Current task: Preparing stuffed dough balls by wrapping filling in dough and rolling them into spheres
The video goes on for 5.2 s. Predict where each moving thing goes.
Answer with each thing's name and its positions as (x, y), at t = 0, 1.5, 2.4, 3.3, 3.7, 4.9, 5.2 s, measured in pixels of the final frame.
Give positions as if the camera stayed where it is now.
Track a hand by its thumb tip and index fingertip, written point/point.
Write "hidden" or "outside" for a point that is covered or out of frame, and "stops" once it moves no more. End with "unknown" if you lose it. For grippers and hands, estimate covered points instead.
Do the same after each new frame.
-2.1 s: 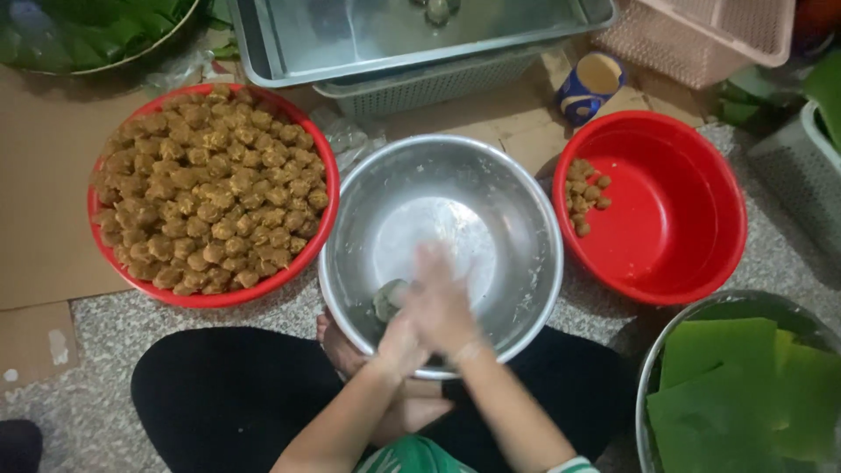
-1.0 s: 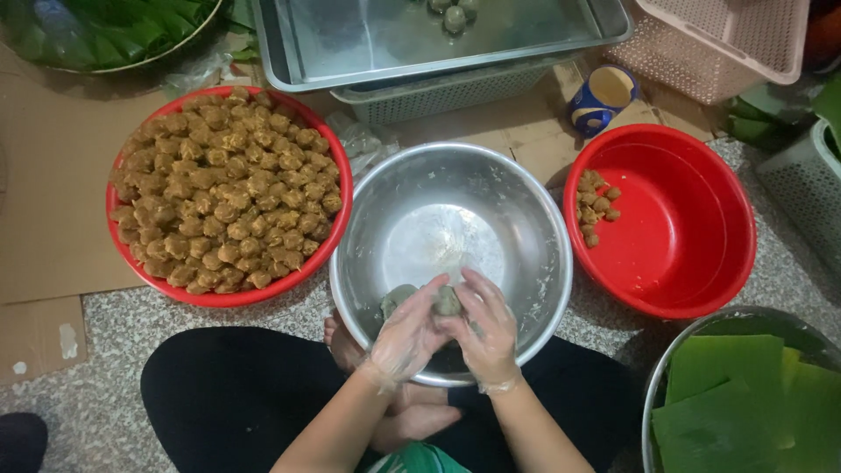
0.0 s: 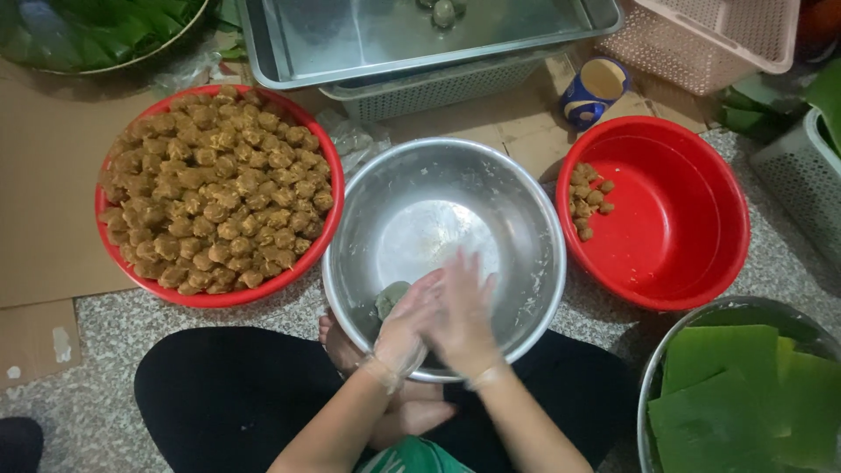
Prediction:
lump of gray-green dough: (394, 301) (394, 301) (416, 325) (416, 291) stops
left hand: (434, 296)/(440, 276) (362, 256)/(385, 254) (386, 260)/(391, 268) (422, 290)/(432, 283) (426, 293)/(438, 281) (357, 345)/(372, 265) (370, 268)/(403, 254)
right hand: (440, 299)/(449, 256) (423, 2)/(427, 1) (403, 296)/(419, 296) (419, 319)/(429, 298) (414, 316)/(420, 315) (400, 284)/(416, 244) (380, 318)/(389, 261)

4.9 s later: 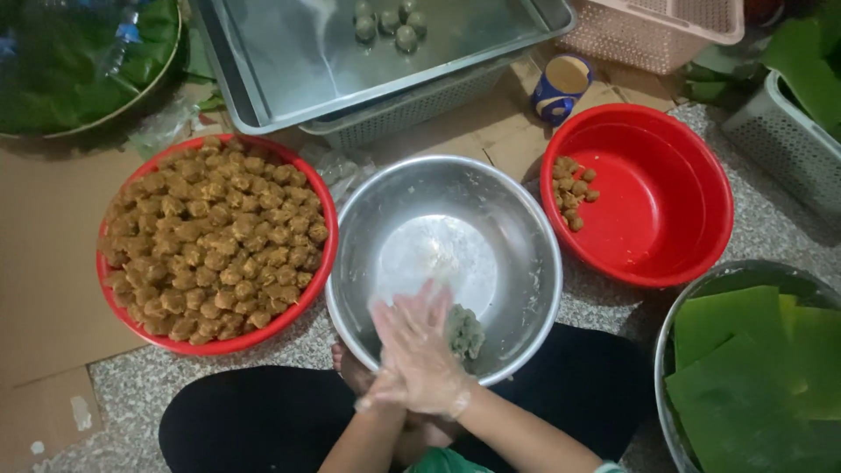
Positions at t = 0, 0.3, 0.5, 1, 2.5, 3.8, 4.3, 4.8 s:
gray-green dough ball: hidden hidden hidden (451, 314) (449, 300) (464, 296) (475, 317) (466, 321)
brown filling ball: hidden hidden hidden hidden hidden (473, 298) (471, 319) (462, 320)
left hand: (379, 373)/(383, 291) (380, 293)/(410, 275) (447, 315)/(470, 295) (453, 313)/(447, 296) (452, 335)/(454, 309) (447, 304)/(464, 292) (469, 337)/(472, 305) (469, 331)/(455, 285)
right hand: (412, 305)/(422, 263) (397, 342)/(399, 284) (385, 331)/(402, 268) (478, 290)/(449, 290) (443, 314)/(446, 293) (470, 312)/(475, 284) (478, 330)/(466, 292) (466, 329)/(473, 302)

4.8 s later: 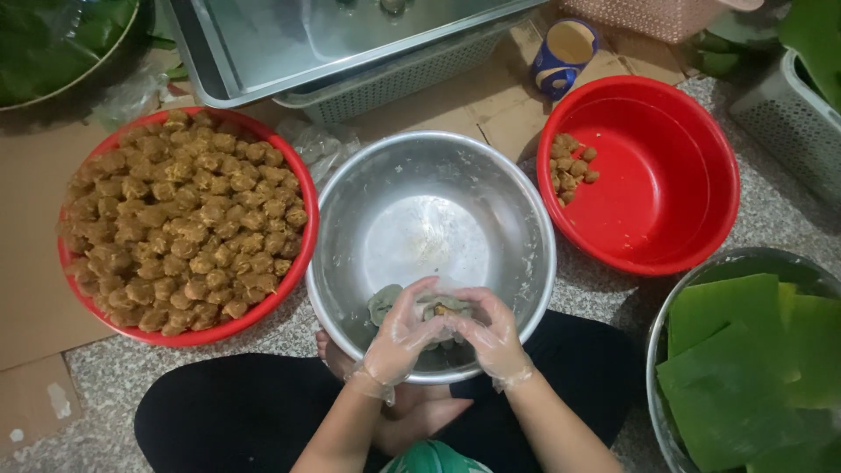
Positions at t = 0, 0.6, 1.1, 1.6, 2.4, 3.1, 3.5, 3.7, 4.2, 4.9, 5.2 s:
gray-green dough ball: (444, 313) (452, 320) (440, 320) (450, 319) (449, 313) (437, 312) (435, 312) (435, 317) (444, 305) (418, 300) (438, 315)
left hand: (446, 323)/(434, 275) (443, 336)/(445, 292) (440, 341)/(446, 312) (435, 325)/(447, 300) (438, 325)/(448, 294) (434, 312)/(439, 288) (430, 305)/(438, 288) (430, 299)/(436, 288) (442, 307)/(444, 278) (396, 284)/(417, 284) (428, 293)/(448, 301)
right hand: (444, 321)/(453, 292) (448, 340)/(450, 292) (445, 341)/(443, 318) (452, 337)/(454, 304) (454, 334)/(471, 301) (448, 324)/(452, 319) (442, 309)/(447, 304) (438, 307)/(438, 300) (434, 323)/(446, 280) (436, 324)/(441, 300) (444, 317)/(440, 300)

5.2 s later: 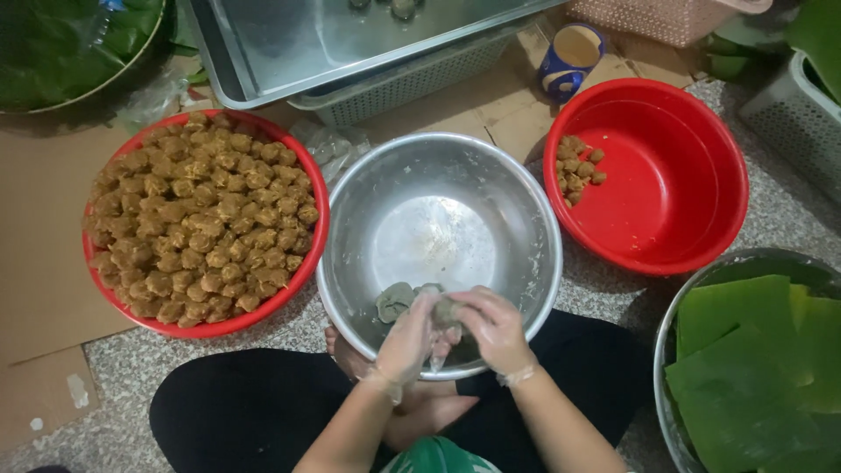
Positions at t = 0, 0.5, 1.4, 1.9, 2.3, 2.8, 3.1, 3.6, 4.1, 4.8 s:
gray-green dough ball: (444, 313) (450, 309) hidden hidden hidden (448, 301) (449, 300) (488, 291) (456, 234) (376, 8)
left hand: (435, 291)/(454, 300) (436, 294)/(450, 304) (419, 327)/(425, 287) (433, 303)/(439, 278) (434, 307)/(453, 295) (433, 289)/(443, 283) (437, 291)/(448, 286) (407, 275)/(445, 287) (405, 277)/(414, 268) (410, 271)/(423, 270)
right hand: (450, 315)/(447, 298) (446, 323)/(456, 301) (402, 321)/(426, 261) (422, 293)/(446, 242) (400, 310)/(435, 243) (444, 322)/(462, 263) (434, 322)/(445, 283) (492, 268)/(478, 264) (467, 224)/(458, 216) (440, 2)/outside

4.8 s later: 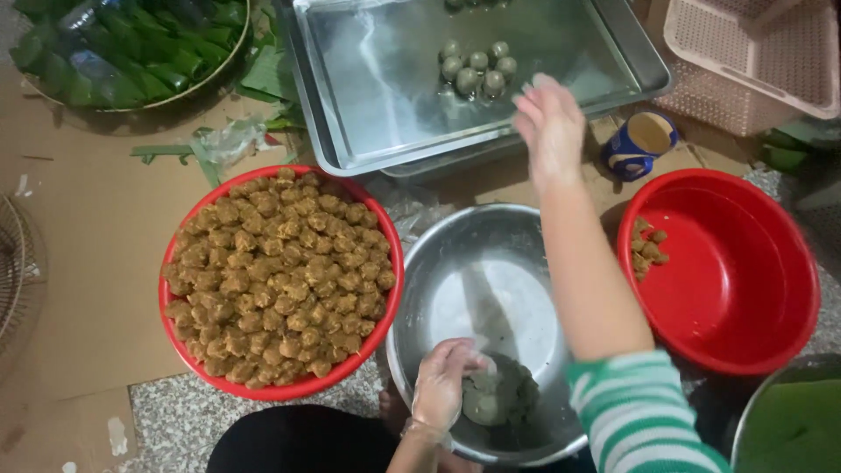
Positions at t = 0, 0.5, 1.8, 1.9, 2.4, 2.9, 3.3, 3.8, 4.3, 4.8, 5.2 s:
gray-green dough ball: hidden hidden hidden hidden hidden hidden (480, 380) (496, 422) (482, 389) hidden hidden
lump of gray-green dough: (498, 393) (498, 393) (498, 393) (498, 393) (490, 442) (497, 462) outside outside stops
left hand: (470, 347)/(479, 344) (525, 418)/(519, 419) (548, 462)/(525, 431) (525, 435)/(517, 433) (386, 350)/(404, 373) (444, 355)/(443, 379) (457, 362)/(454, 369) (500, 399)/(505, 376) (479, 357)/(478, 348) (435, 440)/(473, 370) (453, 393)/(522, 379)
right hand: (541, 94)/(529, 87) (572, 322)/(524, 309) (517, 357)/(507, 340) (502, 352)/(496, 339) (466, 438)/(470, 345) (463, 379)/(482, 366) (488, 364)/(502, 377) (481, 440)/(495, 418) (489, 402)/(490, 387) (446, 419)/(467, 332) (423, 431)/(440, 342)

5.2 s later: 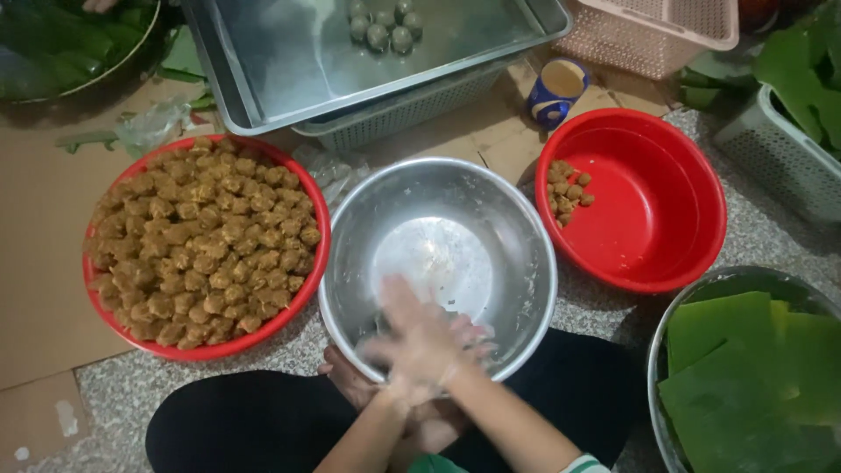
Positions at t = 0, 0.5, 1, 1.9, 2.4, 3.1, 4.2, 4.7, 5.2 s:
gray-green dough ball: hidden hidden (428, 310) (427, 315) (442, 308) (442, 313) (457, 319) (450, 331) (458, 328)
brown filling ball: hidden hidden hidden hidden hidden (451, 311) (459, 316) (453, 329) hidden
left hand: (394, 324)/(462, 307) (436, 317)/(455, 308) (412, 304)/(439, 295) (422, 308)/(429, 301) (439, 316)/(437, 299) (449, 326)/(446, 295) (456, 339)/(463, 314) (450, 350)/(454, 315) (446, 332)/(447, 317)
right hand: (362, 355)/(376, 277) (422, 308)/(442, 246) (434, 310)/(420, 307) (588, 206)/(583, 204) (556, 219)/(561, 221) (457, 323)/(460, 304) (466, 322)/(446, 300) (449, 343)/(449, 309) (453, 351)/(462, 319)

